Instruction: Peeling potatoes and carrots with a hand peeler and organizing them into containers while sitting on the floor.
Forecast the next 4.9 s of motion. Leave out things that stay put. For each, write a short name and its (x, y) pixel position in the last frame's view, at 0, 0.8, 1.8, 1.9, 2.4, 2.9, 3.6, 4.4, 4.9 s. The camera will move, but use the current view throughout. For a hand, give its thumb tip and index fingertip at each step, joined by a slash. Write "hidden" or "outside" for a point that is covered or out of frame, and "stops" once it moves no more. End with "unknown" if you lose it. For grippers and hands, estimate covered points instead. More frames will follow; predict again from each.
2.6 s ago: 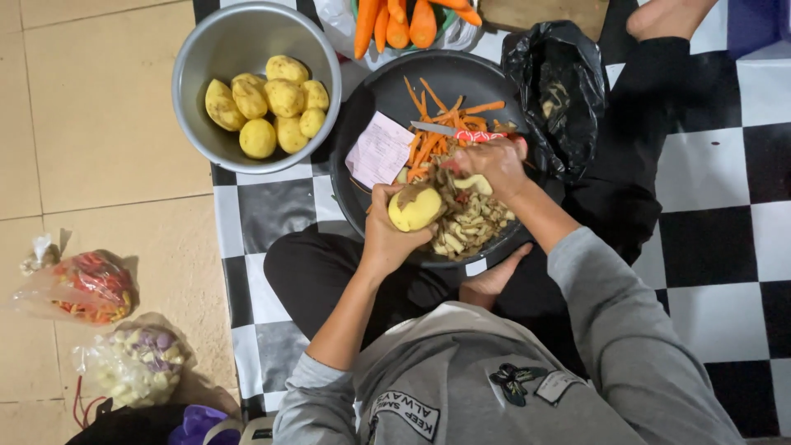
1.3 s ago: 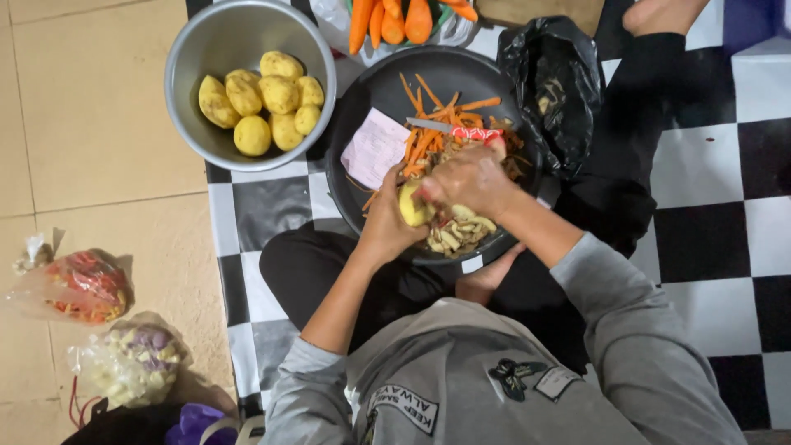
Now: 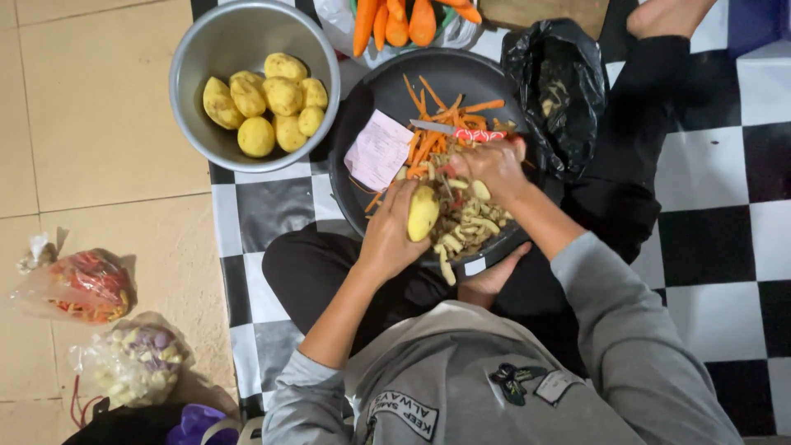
large yellow potato: (423, 211) (415, 212) (406, 208) (409, 210) (408, 223) (405, 213) (417, 203) stops
red hand peeler: (452, 176) (432, 196) (437, 191) (442, 179) (459, 178) (437, 200) (462, 178) (454, 187) (425, 199)
left hand: (426, 237)/(416, 177) (438, 231)/(409, 182) (429, 229)/(402, 178) (429, 238)/(404, 182) (424, 258)/(407, 194) (401, 232)/(409, 213) (418, 226)/(426, 184) (437, 216)/(412, 179) (436, 221)/(412, 183)
right hand: (451, 161)/(470, 166) (428, 182)/(448, 189) (433, 178)/(451, 187) (440, 164)/(458, 175) (459, 167)/(481, 176) (432, 186)/(452, 191) (466, 173)/(477, 173) (455, 177)/(471, 187) (415, 182)/(438, 189)

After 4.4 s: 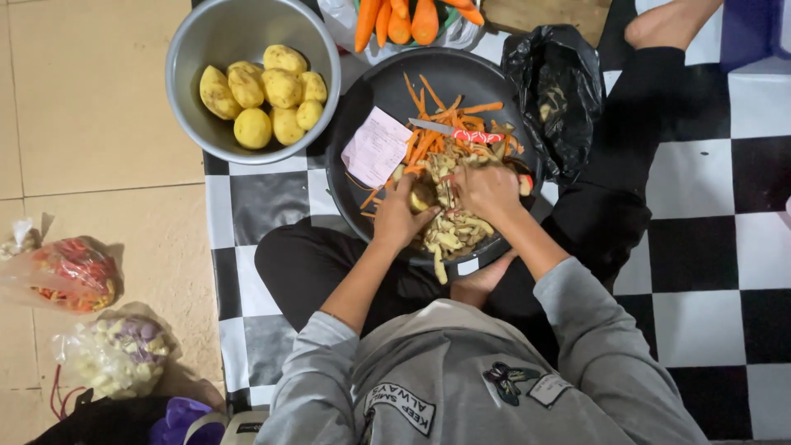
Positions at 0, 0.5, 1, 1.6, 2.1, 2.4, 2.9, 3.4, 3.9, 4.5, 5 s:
large yellow potato: (421, 197) (419, 200) (419, 205) (410, 200) (414, 207) (422, 202) (418, 204) (413, 200) (419, 212) (413, 216) (427, 206)
red hand peeler: (456, 185) (427, 196) (432, 192) (455, 176) (427, 193) (454, 175) (455, 165) (438, 196) (449, 181) (461, 177) (470, 177)
left hand: (438, 213)/(414, 176) (436, 219)/(413, 180) (433, 222)/(414, 177) (433, 222)/(396, 172) (436, 211)/(413, 185) (435, 219)/(412, 185) (428, 222)/(406, 186) (432, 221)/(404, 183) (430, 235)/(412, 191) (430, 246)/(410, 197) (423, 227)/(428, 185)
right hand: (457, 175)/(473, 186) (418, 179)/(440, 186) (428, 178)/(445, 184) (459, 162)/(471, 167) (426, 182)/(446, 189) (450, 164)/(466, 168) (451, 155)/(467, 166) (430, 187)/(452, 186) (451, 167)/(467, 176) (458, 161)/(473, 171) (475, 166)/(490, 174)

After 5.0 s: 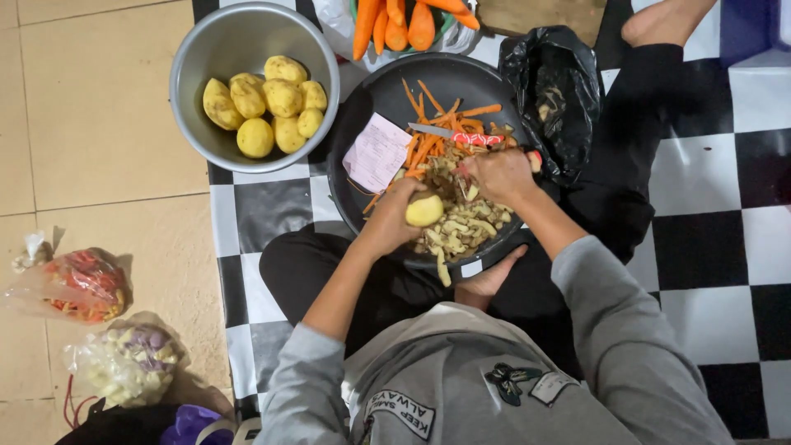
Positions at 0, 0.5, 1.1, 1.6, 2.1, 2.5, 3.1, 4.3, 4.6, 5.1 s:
large yellow potato: (424, 209) (426, 193) (425, 204) (422, 212) (430, 211) (423, 208) (444, 219) (423, 214) (417, 218) (410, 215)
red hand peeler: (466, 179) (453, 186) (448, 184) (458, 186) (449, 189) (456, 182) (463, 192) (459, 185) (438, 197) (426, 201)
left hand: (421, 230)/(424, 189) (445, 215)/(426, 172) (438, 228)/(422, 174) (430, 232)/(425, 184) (413, 228)/(416, 208) (429, 222)/(407, 190) (452, 240)/(433, 201) (437, 229)/(426, 185) (433, 222)/(425, 183) (426, 226)/(415, 184)
right hand: (470, 168)/(486, 175) (452, 175)/(472, 185) (446, 172)/(463, 180) (459, 173)/(473, 181) (445, 174)/(462, 186) (456, 167)/(477, 177) (466, 177)/(483, 191) (461, 176)/(477, 183) (431, 181)/(447, 190) (428, 189)/(443, 189)

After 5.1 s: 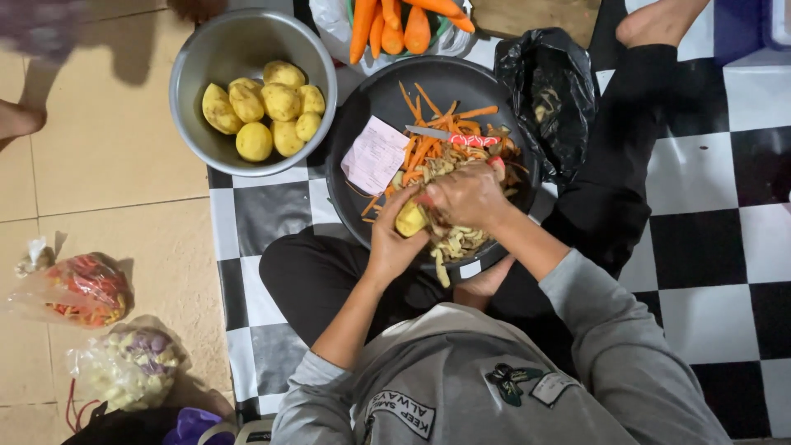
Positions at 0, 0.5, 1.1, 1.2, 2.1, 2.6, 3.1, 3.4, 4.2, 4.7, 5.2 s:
large yellow potato: (412, 218) (408, 214) (404, 208) (402, 207) (410, 216) (404, 220) (303, 137) (271, 126) stops
red hand peeler: (428, 203) (436, 193) (456, 185) (442, 197) (450, 184) (444, 197) (470, 184) (460, 169) (502, 157) (470, 199) hidden
black plastic bag: (548, 103) (548, 103) (548, 103) (548, 103) (548, 103) (548, 103) (548, 103) (548, 103) (548, 103) (548, 103) (578, 77)
left hand: (428, 228)/(417, 186) (425, 229)/(406, 196) (415, 222)/(394, 188) (415, 217)/(395, 188) (402, 216)/(397, 195) (384, 210)/(411, 203) (309, 139)/(281, 121) (309, 141)/(272, 108) (463, 231)/(478, 214) (510, 123)/(505, 123) (584, 124)/(581, 120)
right hand: (429, 191)/(445, 191) (434, 177)/(454, 189) (458, 173)/(477, 183) (445, 189)/(460, 189) (455, 173)/(469, 176) (452, 188)/(465, 191) (462, 190)/(486, 192) (456, 175)/(477, 170) (494, 168)/(503, 176) (460, 198)/(469, 204) (470, 204)/(475, 202)

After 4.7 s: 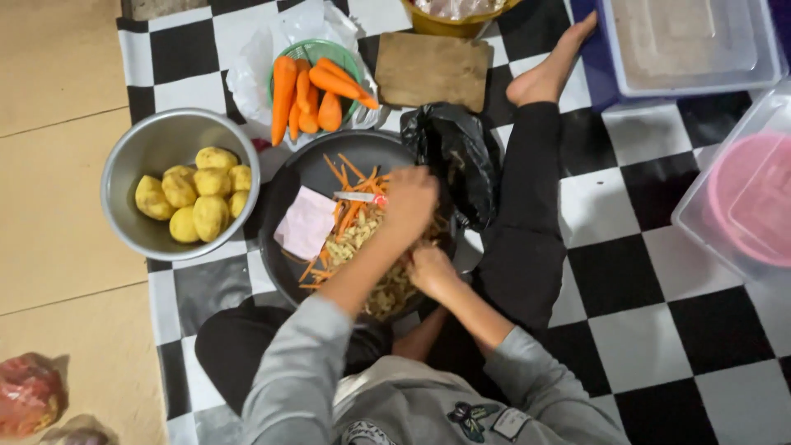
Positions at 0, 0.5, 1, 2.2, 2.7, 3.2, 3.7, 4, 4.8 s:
red hand peeler: (410, 260) hidden hidden (398, 203) (390, 196) (399, 182) (430, 61) (444, 84) (444, 84)
knife with red patterned handle: (371, 198) (371, 198) (371, 198) (371, 198) (381, 191) (387, 195) (421, 54) (438, 81) (438, 81)
black plastic bag: (457, 158) (476, 151) (464, 149) (238, 303) (262, 296) (265, 284) (263, 261) (254, 253) (270, 256)
potato and carrot peels: (361, 241) (361, 241) (361, 241) (361, 241) (361, 241) (361, 241) (361, 241) (361, 241) (401, 260)
left hand: (433, 189)/(429, 190) (498, 184)/(496, 180) (408, 142)/(392, 98) (237, 293)/(194, 245) (254, 309)/(223, 270) (259, 290)/(236, 252) (268, 281)/(248, 242) (264, 274)/(245, 239) (285, 235)/(272, 181)
right hand: (403, 259)/(412, 263) (411, 264)/(416, 262) (398, 272)/(396, 250) (406, 201)/(405, 184) (408, 201)/(402, 180) (399, 194)/(404, 184) (449, 75)/(447, 50) (400, 143)/(407, 108) (386, 245)/(380, 227)

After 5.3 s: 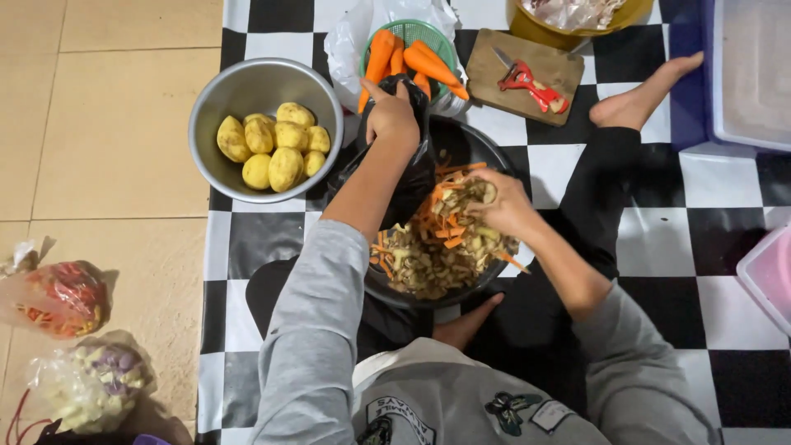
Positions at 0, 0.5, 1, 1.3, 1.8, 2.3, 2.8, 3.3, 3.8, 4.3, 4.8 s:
black plastic bag: (398, 155) (421, 197) (413, 190) (406, 171) (433, 165) (418, 205) (425, 203) (428, 202) (410, 208) (389, 214) (393, 209)
pink paper slip: (372, 178) (372, 178) (372, 178) (372, 178) (456, 224) (453, 248) (456, 220) hidden hidden hidden hidden
potato and carrot peels: (455, 216) (453, 225) (442, 254) (442, 254) (445, 264) (435, 256) (450, 247) (439, 214) (426, 227) (404, 234) (402, 240)
left hand: (389, 134)/(396, 76) (413, 215)/(434, 159) (392, 197)/(376, 137) (392, 181)/(377, 101) (406, 172)/(383, 113) (393, 232)/(396, 178) (409, 235)/(396, 181) (412, 243)/(393, 188) (383, 249)/(366, 199) (357, 219)/(349, 186) (367, 228)/(357, 184)
right hand: (473, 213)/(465, 186) (435, 197)/(429, 181) (443, 197)/(434, 175) (431, 211)/(426, 202) (444, 259)/(453, 213) (447, 265)/(451, 246) (480, 233)/(466, 212) (398, 224)/(390, 196) (446, 196)/(449, 168) (414, 233)/(400, 196) (418, 226)/(410, 219)

